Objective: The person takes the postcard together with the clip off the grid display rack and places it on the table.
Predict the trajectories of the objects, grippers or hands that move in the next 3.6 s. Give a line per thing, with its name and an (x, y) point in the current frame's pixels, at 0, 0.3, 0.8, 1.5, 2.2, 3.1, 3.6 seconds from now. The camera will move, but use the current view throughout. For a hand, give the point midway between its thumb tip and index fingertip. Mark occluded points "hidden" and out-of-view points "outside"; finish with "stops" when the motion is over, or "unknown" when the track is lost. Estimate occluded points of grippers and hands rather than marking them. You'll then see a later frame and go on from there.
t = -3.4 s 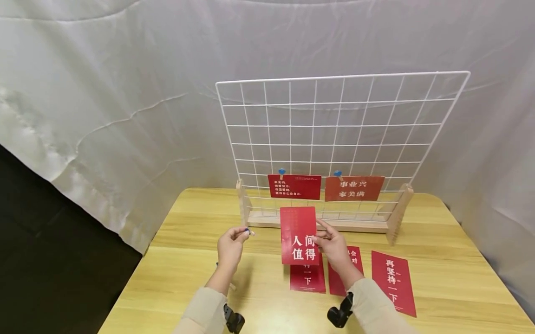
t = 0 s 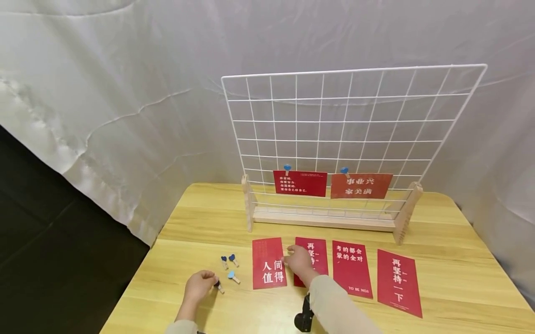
left hand: (217, 277) (220, 267) (235, 249) (265, 216) (278, 191) (289, 166) (292, 165)
right hand: (286, 253) (292, 247) (301, 236) (320, 217) (329, 202) (327, 187) (326, 184)

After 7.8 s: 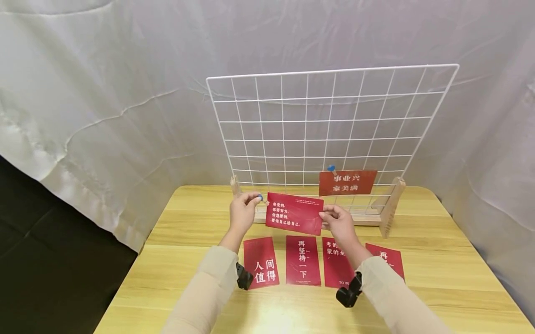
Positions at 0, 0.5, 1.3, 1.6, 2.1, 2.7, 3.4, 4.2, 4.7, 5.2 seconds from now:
red postcard with four lines of small text: (294, 213) (295, 225) (299, 248) (299, 261) (302, 277) (309, 290) (313, 304) (304, 314) stops
wooden clip with blue heart: (262, 199) (254, 218) (248, 247) (243, 256) (235, 271) (230, 283) (229, 296) stops
left hand: (262, 196) (253, 214) (245, 242) (241, 251) (234, 266) (231, 280) (228, 292) (227, 292) (229, 291) (228, 282)
right hand: (322, 211) (324, 222) (328, 243) (331, 253) (334, 267) (338, 277) (339, 288) (331, 300) (331, 299) (334, 295)

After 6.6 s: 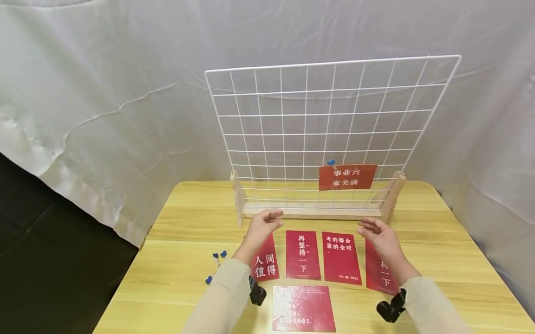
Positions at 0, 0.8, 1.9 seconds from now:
left hand: (284, 217) (321, 180) (337, 162)
right hand: (361, 224) (375, 185) (375, 173)

